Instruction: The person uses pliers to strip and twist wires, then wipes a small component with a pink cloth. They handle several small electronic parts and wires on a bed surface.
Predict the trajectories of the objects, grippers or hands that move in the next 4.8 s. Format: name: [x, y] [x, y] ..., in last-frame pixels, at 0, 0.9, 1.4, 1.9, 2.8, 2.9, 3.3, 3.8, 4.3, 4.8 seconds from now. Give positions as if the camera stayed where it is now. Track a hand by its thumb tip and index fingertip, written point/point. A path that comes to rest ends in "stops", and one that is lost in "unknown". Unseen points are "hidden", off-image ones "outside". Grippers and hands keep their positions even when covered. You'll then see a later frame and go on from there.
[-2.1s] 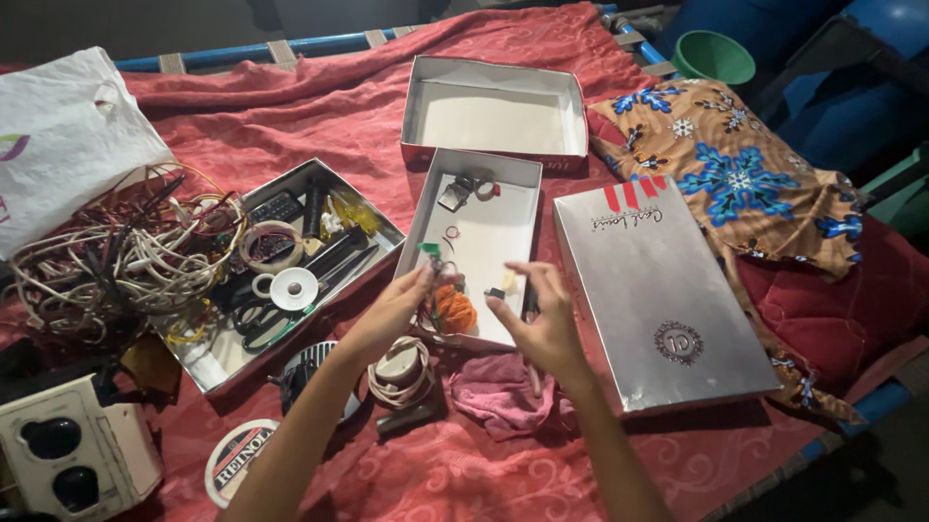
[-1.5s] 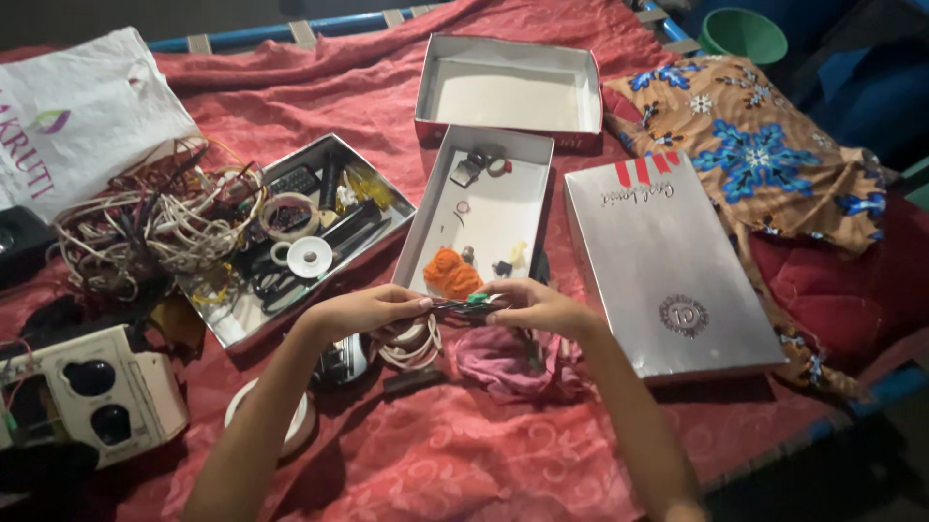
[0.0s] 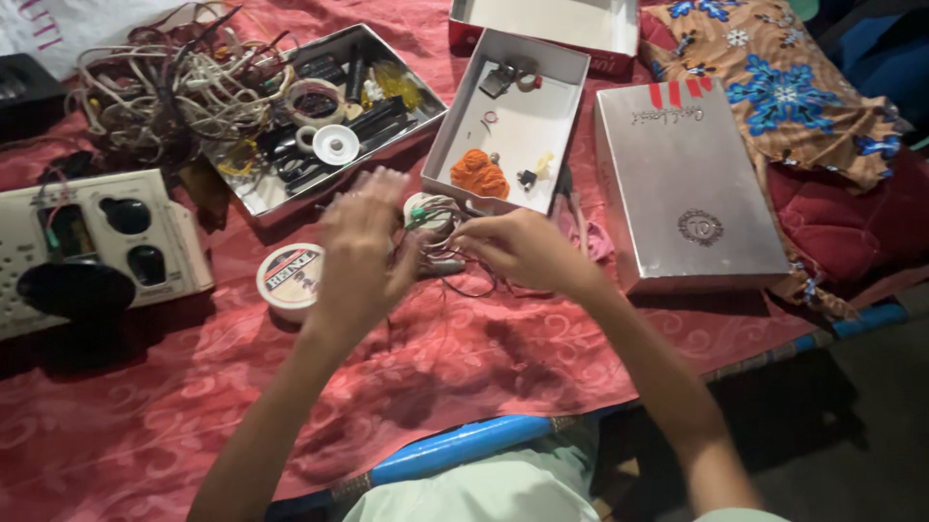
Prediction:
thin wire bundle with green tape: [431, 232] [420, 247] [447, 252] [432, 233] [432, 233] [432, 233] [419, 225] [478, 169] [453, 212] [462, 187]
single black wire: hidden hidden [450, 254] [474, 175] [315, 210] [314, 210] [295, 266] [275, 210] [307, 239] [340, 268]
left hand: [420, 233]/[392, 188] [274, 208]/[287, 223] [440, 224]/[458, 233] [328, 205]/[330, 220] [224, 141]/[250, 149] [200, 139]/[227, 156] [233, 131]/[251, 162] [215, 120]/[233, 149] [444, 162]/[459, 189] [436, 173]/[431, 218]
right hand: [464, 245]/[456, 241] [468, 292]/[474, 276] [470, 255]/[475, 244] [605, 163]/[600, 179] [490, 299]/[487, 290] [506, 266]/[505, 257] [443, 240]/[430, 217] [497, 162]/[496, 148] [476, 222]/[471, 205] [477, 210]/[463, 184]

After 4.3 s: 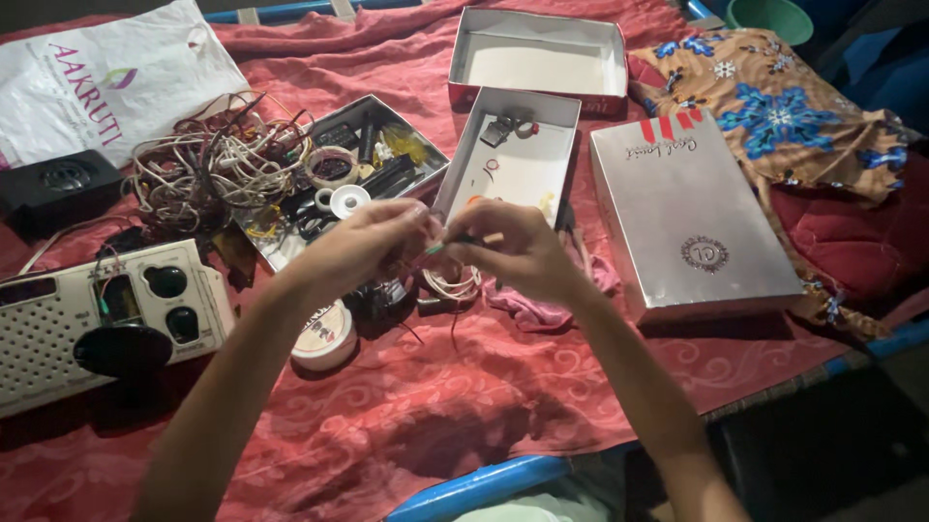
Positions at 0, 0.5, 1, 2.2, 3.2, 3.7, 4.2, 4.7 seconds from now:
thin wire bundle with green tape: [436, 249] [445, 226] [342, 152] [416, 192] [406, 230] [409, 243] [409, 234] [417, 256]
single black wire: [307, 281] [335, 306] [303, 292] [321, 307] [297, 325] hidden hidden hidden
left hand: [426, 206]/[442, 229] [418, 216]/[418, 256] [295, 145]/[284, 195] [379, 184]/[363, 227] [355, 241]/[358, 274] [358, 236]/[357, 278] [359, 227]/[365, 260] [367, 267]/[357, 303]
right hand: [458, 257]/[454, 242] [464, 246]/[451, 224] [543, 277]/[555, 267] [443, 227]/[451, 248] [506, 230]/[495, 194] [461, 255]/[452, 266] [454, 252]/[432, 266] [474, 250]/[466, 269]

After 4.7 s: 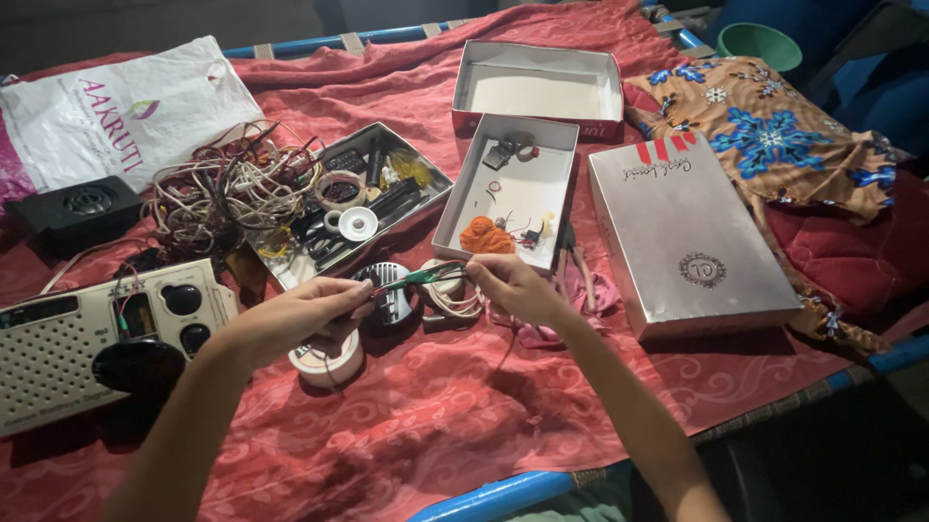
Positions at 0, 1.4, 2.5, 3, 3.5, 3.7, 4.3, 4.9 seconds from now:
thin wire bundle with green tape: [420, 277] [431, 329] [442, 328] [441, 322] [445, 319] [448, 313] [446, 327] [461, 326]
left hand: [372, 289]/[363, 323] [435, 290]/[442, 296] [415, 298]/[432, 324] [430, 313]/[442, 337] [427, 292]/[453, 325] [429, 282]/[451, 316] [429, 292]/[445, 327] [438, 284]/[443, 330]
right hand: [474, 270]/[467, 288] [457, 355]/[443, 342] [460, 313]/[433, 276] [460, 336]/[449, 279] [465, 320]/[445, 289] [463, 316]/[458, 278] [487, 349]/[464, 294] [483, 312]/[473, 290]

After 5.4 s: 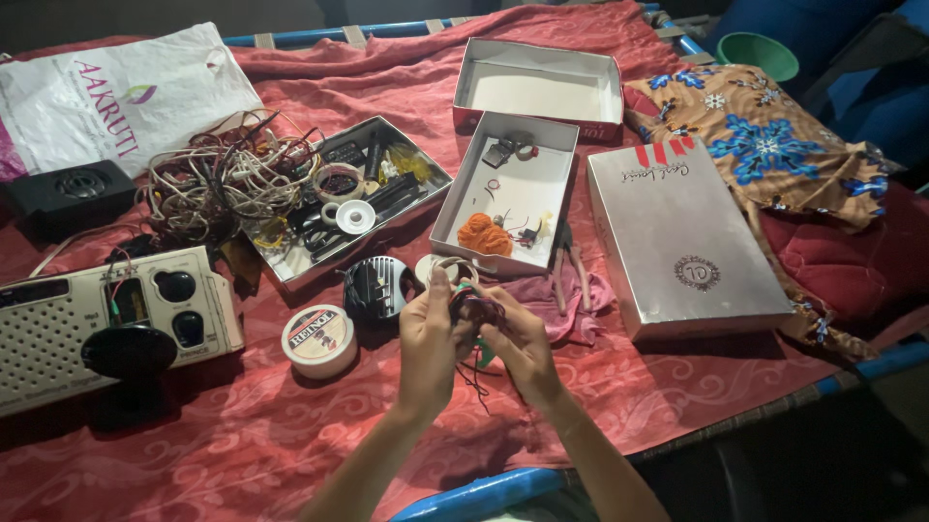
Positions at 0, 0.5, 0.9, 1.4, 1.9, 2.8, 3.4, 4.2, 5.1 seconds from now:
thin wire bundle with green tape: [470, 312] [474, 313] [474, 322] [470, 319] [478, 307] [459, 303] [444, 304] [432, 305] [451, 318]
left hand: [434, 275]/[468, 309] [464, 280]/[467, 300] [461, 280]/[482, 303] [454, 276]/[477, 295] [464, 283]/[464, 305] [450, 290]/[438, 294] [432, 287]/[420, 298] [406, 274]/[404, 299] [432, 291]/[431, 308]
right hand: [482, 328]/[465, 298] [483, 324]/[467, 310] [488, 334]/[467, 314] [487, 315]/[495, 282] [475, 323]/[479, 297] [467, 310]/[458, 309] [493, 312]/[481, 322] [562, 266]/[564, 245] [475, 313]/[468, 298]

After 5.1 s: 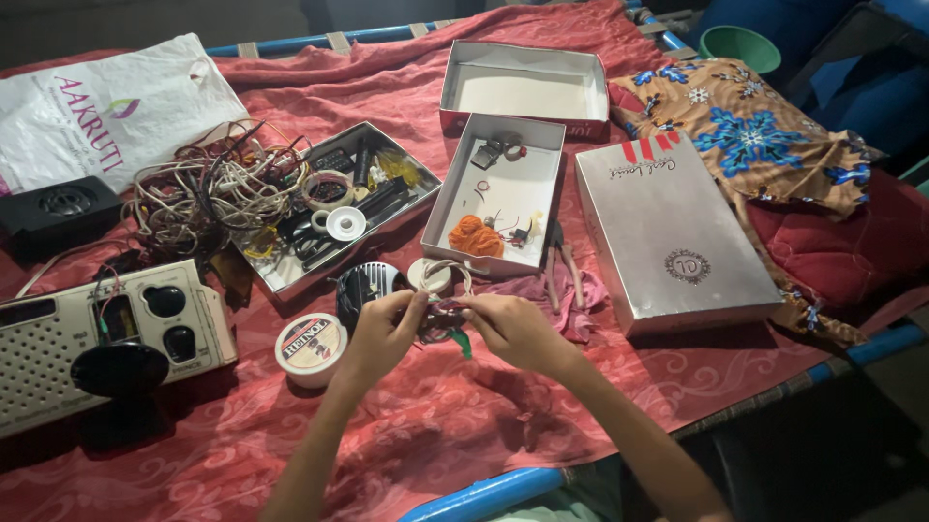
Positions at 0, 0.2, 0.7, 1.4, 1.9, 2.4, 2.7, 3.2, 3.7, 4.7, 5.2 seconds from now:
thin wire bundle with green tape: [443, 320] [444, 322] [446, 309] [448, 338] [448, 352] [457, 360] [454, 354] [456, 334] [448, 345] [472, 353] [473, 350]
left hand: [423, 295]/[422, 312] [426, 303]/[415, 324] [403, 295]/[414, 314] [452, 314]/[469, 323] [452, 323]/[460, 357] [448, 333]/[463, 361] [445, 330]/[460, 351] [445, 320]/[449, 335] [435, 324]/[443, 348] [461, 330]/[464, 345] [467, 328]/[464, 340]
right hand: [466, 315]/[459, 301] [478, 315]/[472, 307] [487, 306]/[496, 304] [458, 355]/[466, 353] [471, 326]/[463, 319] [470, 335]/[455, 318] [472, 346]/[451, 319] [467, 330]/[456, 311] [462, 339]/[449, 318] [481, 337]/[464, 327] [479, 337]/[468, 320]

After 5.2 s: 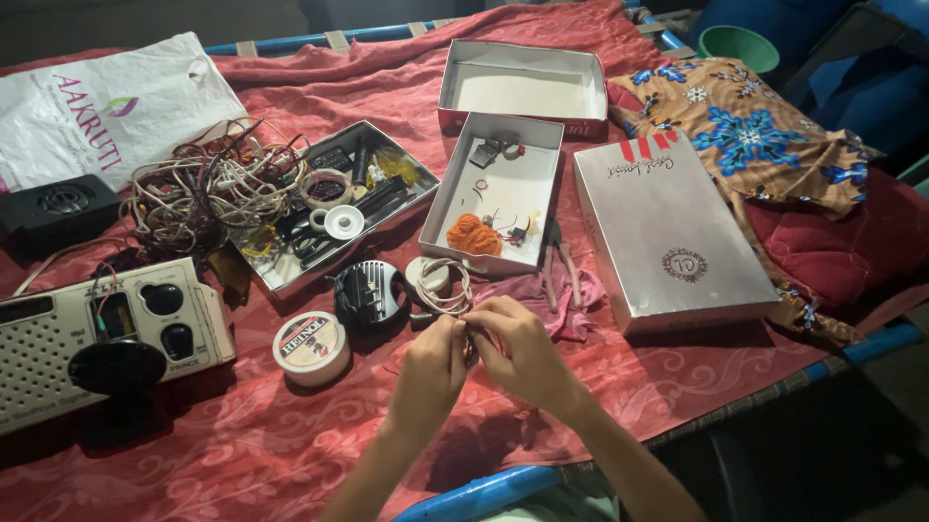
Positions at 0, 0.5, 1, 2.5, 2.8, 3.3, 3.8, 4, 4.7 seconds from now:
thin wire bundle with green tape: [469, 348] [464, 343] [458, 347] [443, 328] [439, 328] [442, 338] [432, 333] [415, 317] [398, 322]
left hand: [463, 326]/[460, 338] [456, 320]/[457, 314] [437, 315]/[456, 338] [451, 324]/[437, 316] [447, 325]/[432, 319] [427, 330]/[430, 329] [445, 356]/[432, 327] [422, 340]/[412, 326] [374, 302]/[396, 318]
right hand: [475, 335]/[464, 318] [472, 331]/[465, 318] [474, 328]/[484, 309] [466, 323]/[461, 335] [466, 331]/[465, 349] [497, 326]/[504, 342] [528, 315]/[521, 329] [541, 324]/[534, 311] [523, 236]/[520, 234]

